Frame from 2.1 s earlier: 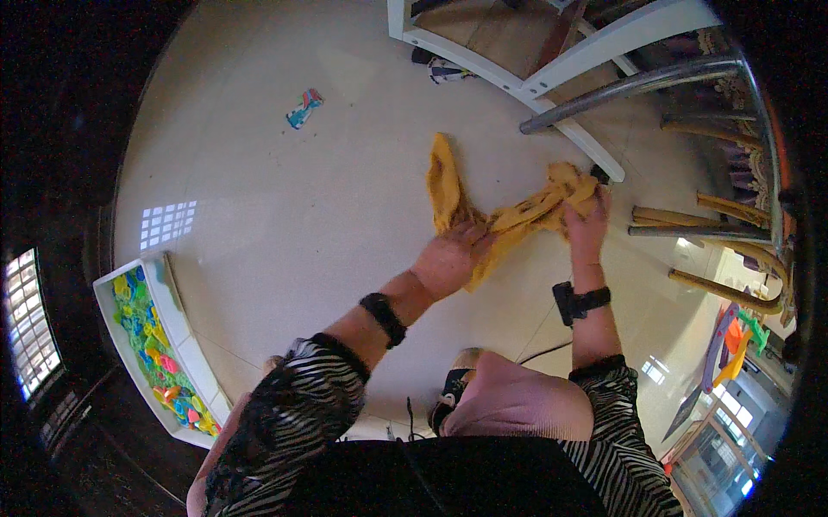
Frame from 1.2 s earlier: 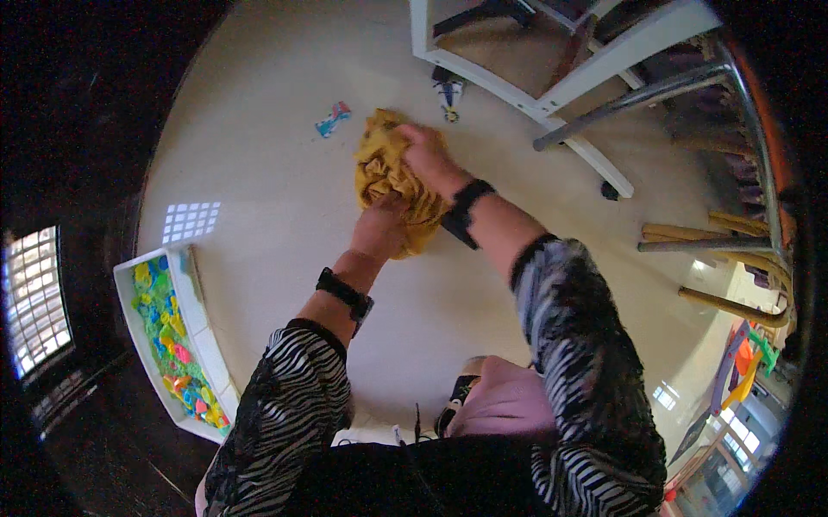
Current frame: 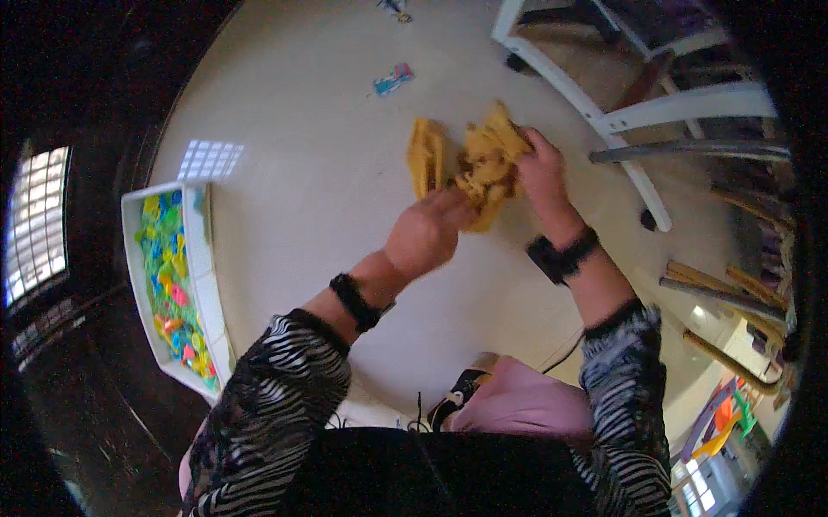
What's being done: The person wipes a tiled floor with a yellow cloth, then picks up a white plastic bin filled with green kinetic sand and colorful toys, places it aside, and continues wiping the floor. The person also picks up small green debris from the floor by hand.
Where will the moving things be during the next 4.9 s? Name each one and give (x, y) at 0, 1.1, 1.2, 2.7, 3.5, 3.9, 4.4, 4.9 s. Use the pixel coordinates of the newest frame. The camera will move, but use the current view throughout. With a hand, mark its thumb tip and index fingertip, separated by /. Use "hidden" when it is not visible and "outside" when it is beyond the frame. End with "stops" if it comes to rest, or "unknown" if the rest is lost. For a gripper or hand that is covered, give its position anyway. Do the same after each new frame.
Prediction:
yellow cloth: (476, 165) (399, 26) (403, 28) (488, 209) (390, 236) (356, 110) (333, 165) (329, 115)
left hand: (444, 232)/(463, 221) (304, 41)/(302, 22) (300, 44)/(297, 24) (522, 259)/(549, 250) (411, 300)/(426, 286) (370, 134)/(376, 114) (337, 238)/(343, 227) (345, 169)/(345, 140)
right hand: (509, 153)/(502, 133) (493, 8)/outside (497, 7)/outside (569, 261)/(580, 239) (553, 280)/(554, 257) (556, 276)/(558, 257) (557, 278)/(557, 256) (463, 199)/(455, 169)

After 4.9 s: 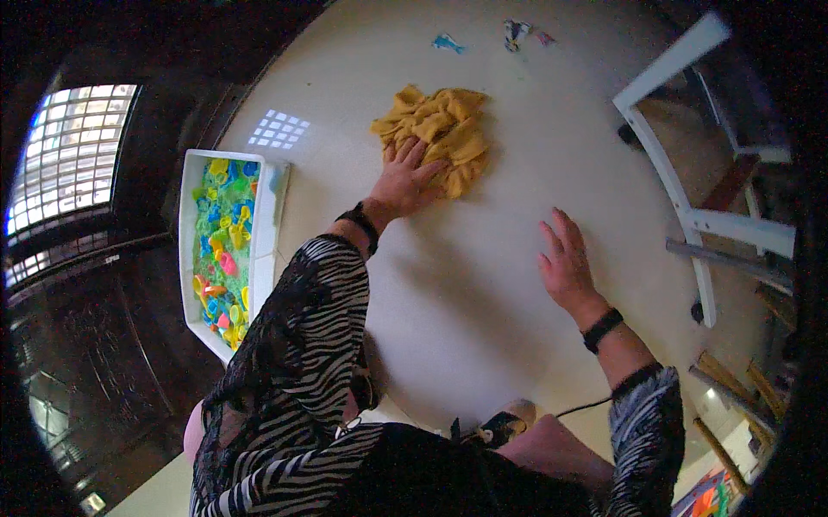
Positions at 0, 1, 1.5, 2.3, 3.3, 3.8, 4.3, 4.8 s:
yellow cloth: (436, 133) (371, 87) (352, 78) (360, 52) (299, 69) stops
left hand: (438, 191)/(446, 162) (373, 77)/(346, 69) (328, 71)/(312, 59) (323, 32)/(339, 25) (674, 119)/(676, 106) unknown
right hand: (546, 253)/(547, 224) (523, 208)/(537, 181) (526, 214)/(536, 186) (506, 198)/(519, 172) (742, 110)/(704, 68) (555, 290)/(585, 227) (466, 481)/(497, 440) (494, 412)/(522, 386)

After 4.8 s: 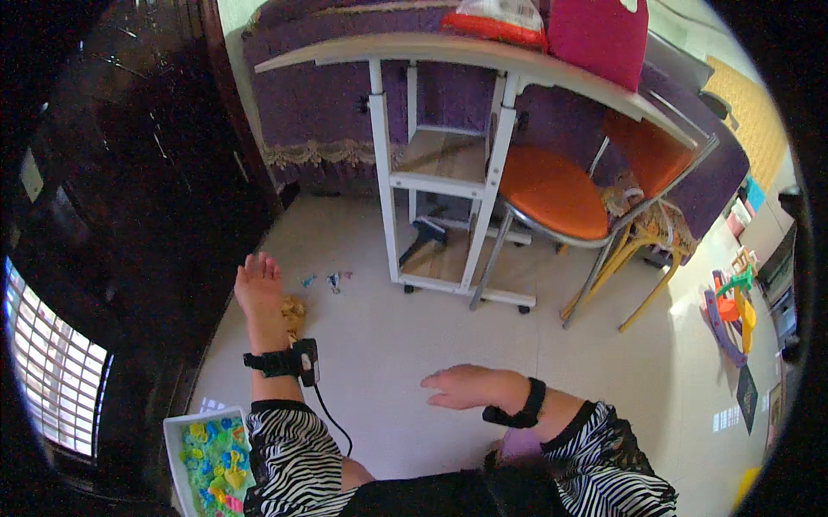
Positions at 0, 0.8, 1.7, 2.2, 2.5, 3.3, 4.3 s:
left hand: (239, 267)/(250, 256) (250, 265)/(261, 256) (253, 264)/(263, 256) (253, 263)/(263, 256) (255, 265)/(265, 257) (255, 266)/(264, 259) (261, 269)/(271, 262)

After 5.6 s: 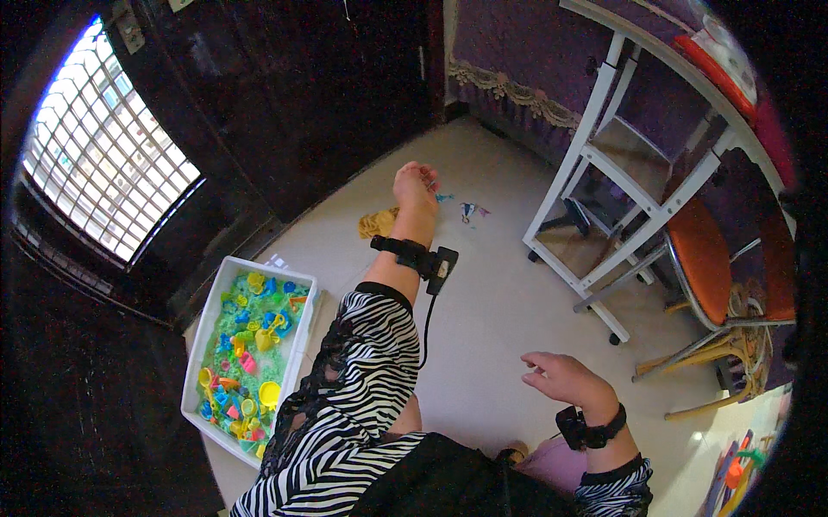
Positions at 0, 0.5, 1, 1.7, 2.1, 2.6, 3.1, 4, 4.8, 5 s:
yellow cloth: (380, 224) (380, 224) (380, 224) (380, 224) (380, 224) (380, 224) (380, 224) (380, 224) (431, 189) (458, 184)
blue paper cutout: (444, 198) (444, 198) (444, 198) (444, 198) (444, 198) (444, 198) (444, 198) (444, 198) (462, 177) (487, 166)
left hand: (410, 164)/(410, 160) (399, 162)/(409, 163) (372, 160)/(382, 159) (279, 346)/(263, 338) (281, 388)/(264, 387) (325, 322)/(308, 309) (334, 286)/(330, 275) (332, 297)/(333, 283) (322, 303)/(324, 288) (322, 304)/(323, 289)
right hand: (525, 379)/(525, 359) (525, 379)/(525, 359) (528, 380)/(527, 359) (538, 374)/(535, 359) (531, 358)/(528, 347) (532, 355)/(533, 349) (525, 298)/(528, 294) (413, 250)/(405, 235) (445, 215)/(443, 201) (473, 189)/(476, 179)

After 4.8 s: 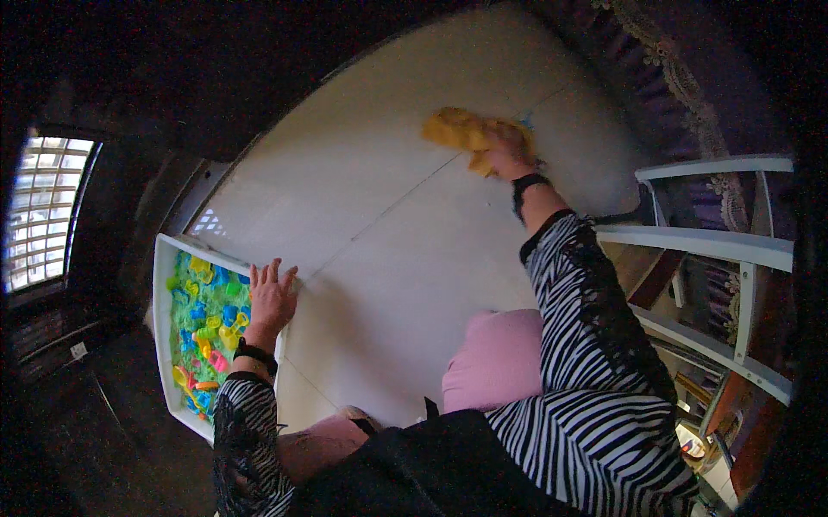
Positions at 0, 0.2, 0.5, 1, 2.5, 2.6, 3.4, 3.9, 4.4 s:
yellow cloth: (476, 137) (526, 149) (457, 237) (504, 178) (546, 158) (536, 161) (543, 123) (478, 160) (536, 131)
blue paper cutout: (528, 120) (573, 121) (589, 128) stops
left hand: (293, 291)/(293, 268) (293, 291)/(292, 268) (292, 289)/(289, 268) (291, 287)/(290, 269) (265, 361)/(260, 350) (267, 361)/(262, 351) (265, 353)/(262, 344) (260, 355)/(255, 346) (275, 316)/(269, 304)
right hand: (478, 154)/(478, 129) (532, 132)/(539, 116) (437, 294)/(427, 278) (519, 196)/(520, 182) (535, 170)/(541, 158) (524, 185)/(530, 174) (528, 122)/(536, 105) (436, 200)/(430, 182) (491, 132)/(492, 112)

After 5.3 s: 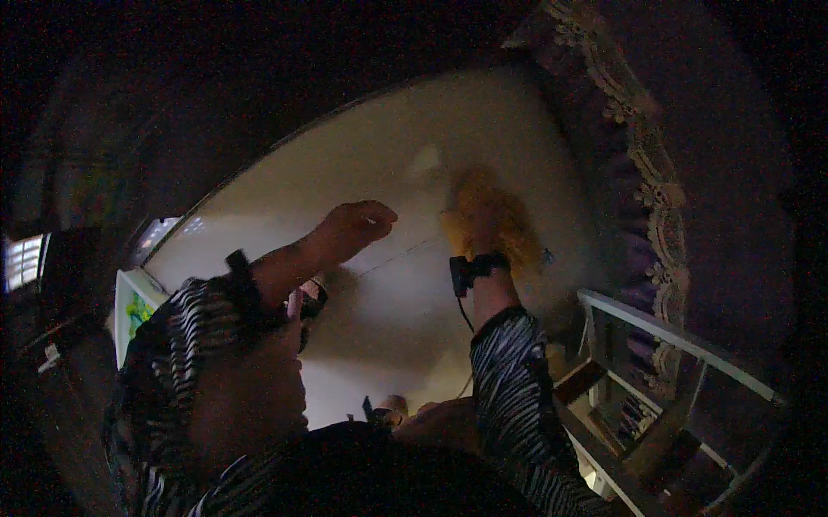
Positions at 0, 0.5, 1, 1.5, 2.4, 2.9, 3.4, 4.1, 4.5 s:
yellow cloth: (492, 222) (436, 197) (416, 134) (486, 124) (433, 123) (489, 140) (443, 199) (498, 179) (493, 216)
left hand: (387, 232)/(391, 225) (439, 172)/(435, 160) (433, 159)/(440, 150) (499, 156)/(503, 147) (440, 139)/(443, 130) (502, 199)/(507, 191) (466, 181)/(474, 174) (516, 193)/(521, 187) (482, 214)/(491, 208)
right hand: (471, 203)/(479, 186) (433, 283)/(458, 258) (432, 279)/(451, 265) (408, 276)/(424, 263) (425, 269)/(441, 255) (405, 259)/(423, 246) (375, 248)/(390, 233) (323, 251)/(344, 235) (349, 229)/(371, 214)

